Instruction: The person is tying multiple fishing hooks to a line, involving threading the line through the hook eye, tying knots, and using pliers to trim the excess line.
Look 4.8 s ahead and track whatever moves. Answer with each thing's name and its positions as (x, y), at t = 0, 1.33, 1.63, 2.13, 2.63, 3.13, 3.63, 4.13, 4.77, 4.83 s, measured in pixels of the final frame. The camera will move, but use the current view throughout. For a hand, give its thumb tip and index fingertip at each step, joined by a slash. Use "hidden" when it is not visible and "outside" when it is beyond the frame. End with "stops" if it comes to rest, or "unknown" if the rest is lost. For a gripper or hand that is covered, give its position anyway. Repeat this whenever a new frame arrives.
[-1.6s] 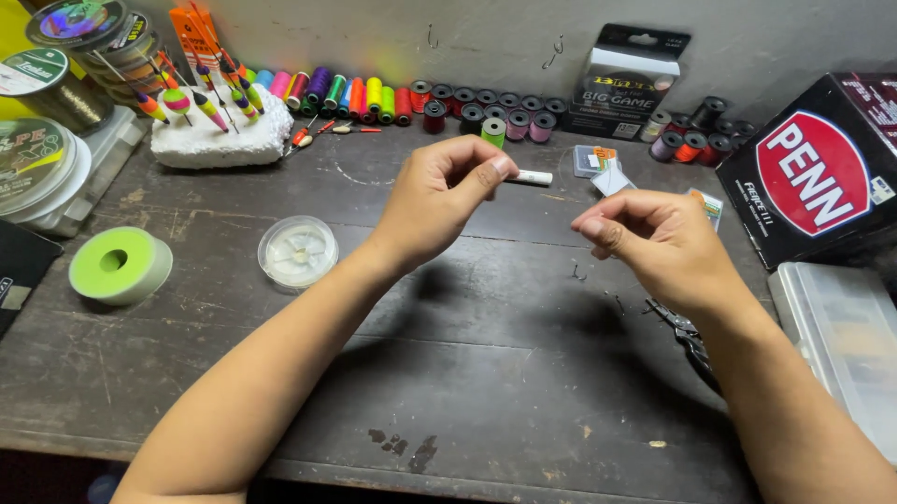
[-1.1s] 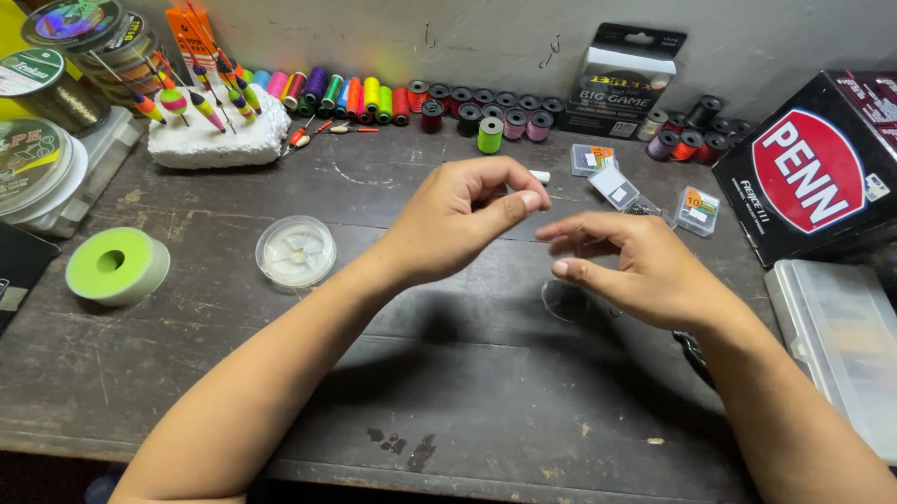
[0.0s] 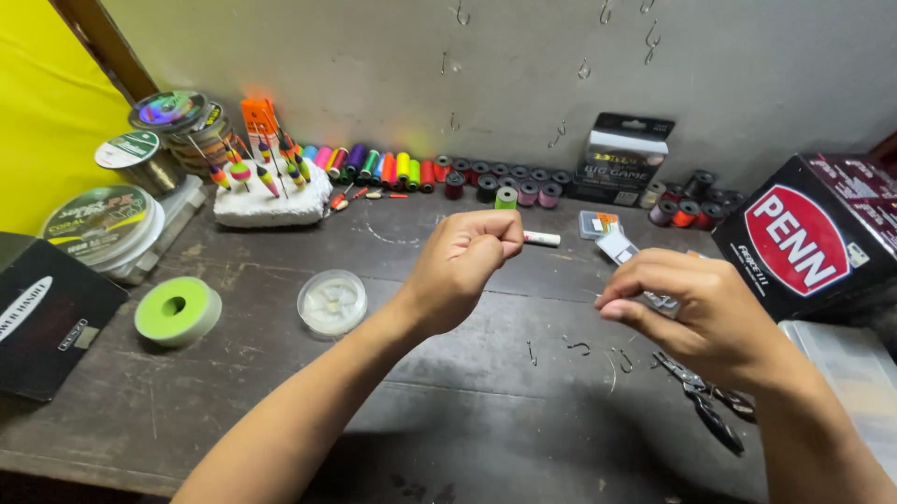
clear fishing line with hooks: (568, 280) (524, 260) (554, 242) (568, 279) (558, 293) (556, 289) (548, 278) (567, 292) (559, 284) (557, 281)
left hand: (506, 244)/(488, 262) (499, 191)/(504, 216) (482, 173)/(486, 195) (503, 277)/(497, 282) (559, 287)/(550, 293) (546, 276)/(541, 286) (540, 263)/(533, 269) (569, 286)/(552, 288) (551, 279)/(546, 282) (549, 274)/(544, 280)
right hand: (605, 309)/(602, 306) (544, 292)/(518, 276) (605, 262)/(618, 233) (627, 269)/(628, 266) (557, 294)/(562, 292) (544, 286)/(547, 285) (546, 286)/(545, 264) (558, 283)/(559, 286) (557, 274)/(565, 280) (556, 275)/(564, 276)

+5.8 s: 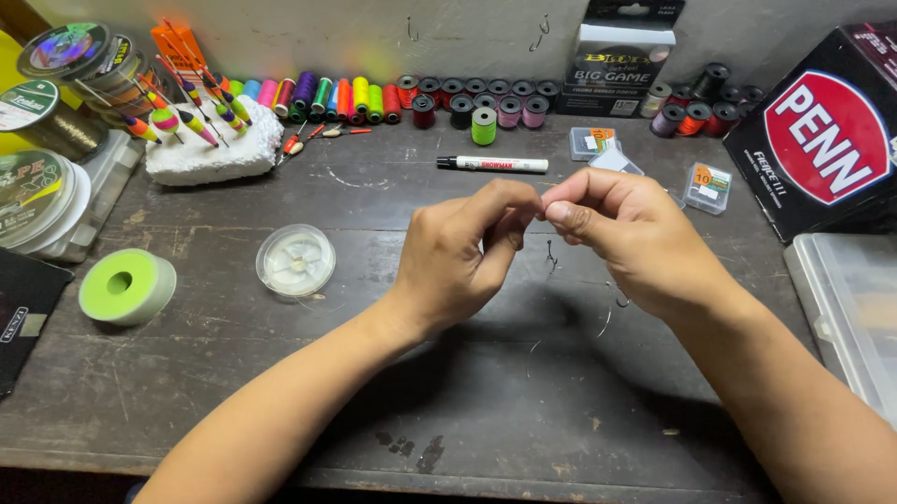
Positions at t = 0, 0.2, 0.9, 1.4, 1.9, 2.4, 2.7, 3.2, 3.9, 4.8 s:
right hand: (549, 211)/(544, 212) (546, 226)/(558, 206) (541, 215)/(534, 203) (544, 225)/(543, 230) (546, 216)/(539, 191) (541, 215)/(541, 221) (557, 212)/(561, 233) (545, 222)/(542, 189) (547, 221)/(543, 229) (550, 209)/(551, 176)

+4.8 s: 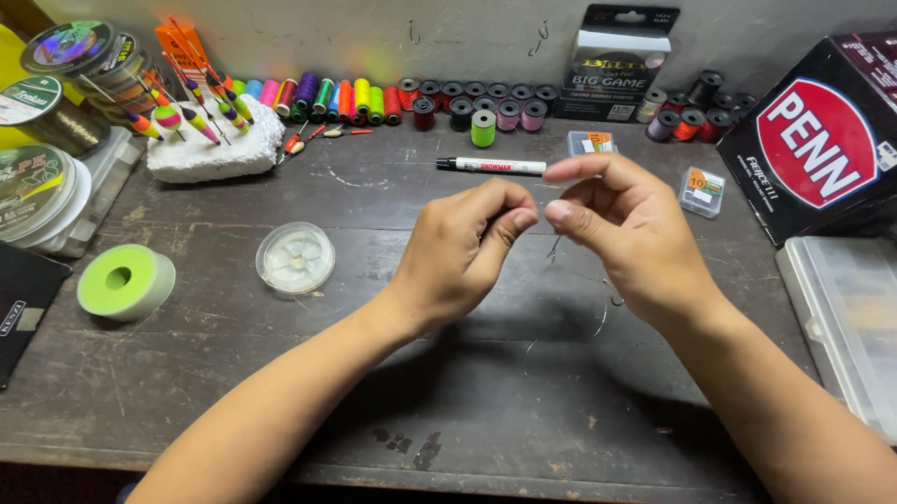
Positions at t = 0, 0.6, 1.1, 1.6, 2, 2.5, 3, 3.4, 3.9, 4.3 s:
clear fishing line with hooks: (542, 218) (537, 219) (539, 221) (538, 218) (536, 212) (533, 218) (534, 224) (546, 242) stops
left hand: (529, 212)/(526, 219) (524, 212)/(521, 215) (526, 218)/(527, 215) (538, 217)/(529, 213) (521, 204)/(528, 209) (507, 201)/(528, 205) (525, 218)/(523, 217) (533, 242)/(535, 236) (535, 238)/(540, 222) (529, 223)/(548, 234)
right hand: (549, 210)/(550, 178) (549, 215)/(543, 225) (556, 211)/(546, 229) (555, 207)/(538, 214) (555, 206)/(539, 224) (548, 217)/(533, 233) (535, 225)/(525, 195) (550, 236)/(546, 232) (556, 242)/(550, 247) (561, 241)/(548, 253)

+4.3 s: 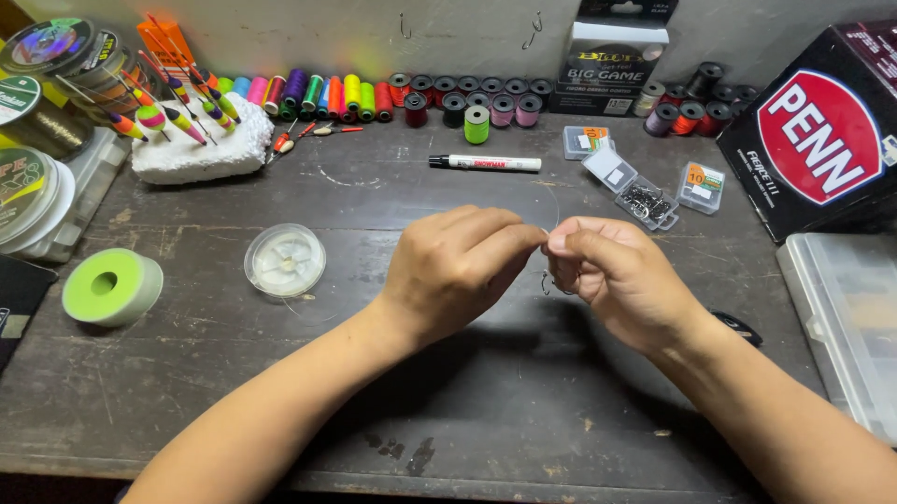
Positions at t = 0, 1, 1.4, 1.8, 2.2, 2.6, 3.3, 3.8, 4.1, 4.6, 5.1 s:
clear fishing line with hooks: (545, 244) (541, 267) (536, 238) (556, 242) (567, 233) (563, 237) (527, 252) (547, 244) (566, 234) (549, 242) (532, 261)
left hand: (521, 226)/(540, 237) (519, 239)/(536, 252) (501, 224)/(532, 245) (480, 223)/(514, 241) (472, 223)/(509, 238) (464, 228)/(505, 239) (502, 226)/(512, 234) (490, 223)/(514, 231) (477, 217)/(504, 224) (487, 214)/(502, 225) (507, 242)/(519, 252)
right hand: (555, 243)/(543, 255) (524, 249)/(504, 276) (550, 228)/(539, 227) (577, 252)/(587, 234) (633, 219)/(638, 214) (706, 164)/(711, 191) (528, 279)/(524, 275) (569, 266)/(573, 259) (653, 221)/(651, 212) (622, 242)/(624, 242) (532, 283)/(536, 285)

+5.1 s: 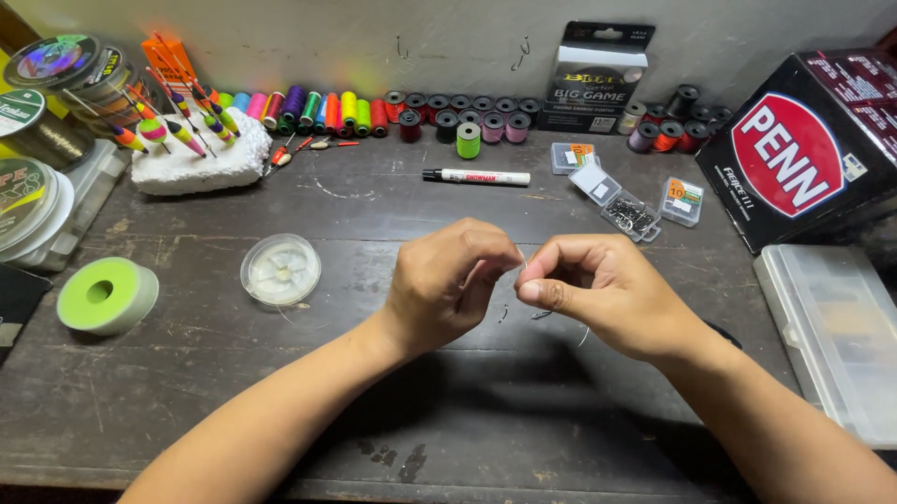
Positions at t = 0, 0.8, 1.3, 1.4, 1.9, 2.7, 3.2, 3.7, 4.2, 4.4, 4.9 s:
clear fishing line with hooks: (521, 269) (527, 272) (512, 273) (518, 273) (557, 254) (562, 263) (562, 287) (570, 293) (572, 304) (551, 270) (514, 252)
left hand: (498, 250)/(509, 259) (518, 254)/(524, 268) (510, 260)/(523, 268) (510, 260)/(522, 267) (518, 256)/(523, 260) (525, 262)/(533, 268) (540, 300)/(545, 296) (554, 299)/(560, 298) (555, 314)/(566, 315) (536, 271)/(542, 273) (503, 238)/(510, 240)
right hand: (522, 291)/(526, 292) (528, 280)/(530, 234) (531, 276)/(512, 272) (524, 282)/(520, 272) (656, 196)/(665, 186) (704, 178)/(706, 169) (651, 221)/(665, 205) (684, 196)/(695, 184) (672, 189)/(675, 181) (662, 146)/(661, 138) (519, 283)/(519, 272)

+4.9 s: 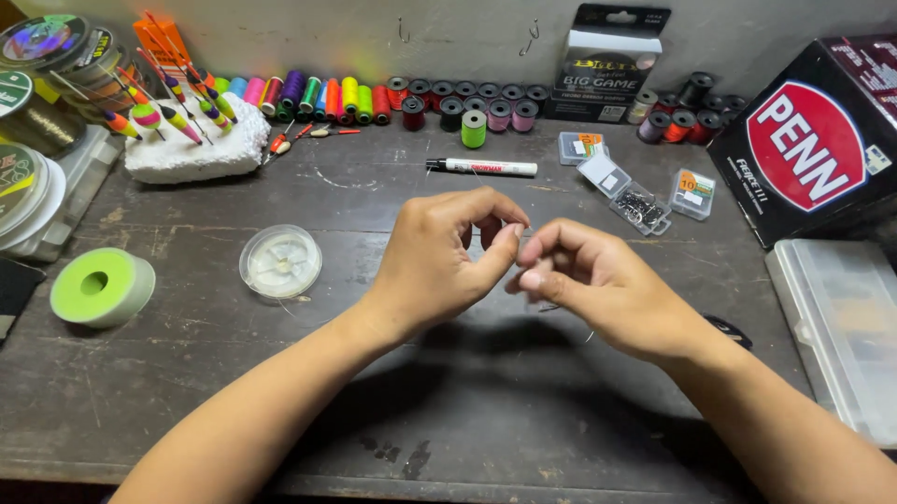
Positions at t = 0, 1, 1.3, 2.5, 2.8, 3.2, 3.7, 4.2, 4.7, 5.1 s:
clear fishing line with hooks: (523, 245) (560, 224) (560, 232) (570, 242) (571, 240) (568, 245) (560, 252) (562, 257) (563, 256) (557, 249)
left hand: (513, 231)/(520, 233) (536, 230)/(537, 236) (538, 235)/(538, 243) (555, 258)/(555, 263) (555, 254)/(558, 254) (552, 254)/(553, 259) (550, 253)/(549, 259) (548, 258)/(552, 264) (550, 259)/(551, 263) (539, 241)/(539, 246)
right hand: (527, 277)/(527, 265) (588, 218)/(591, 226) (581, 224)/(586, 233) (589, 218)/(584, 219) (588, 219)/(586, 219) (583, 236)/(579, 228) (570, 265)/(565, 241) (564, 251)/(572, 255) (563, 258)/(575, 253) (569, 249)/(578, 234)

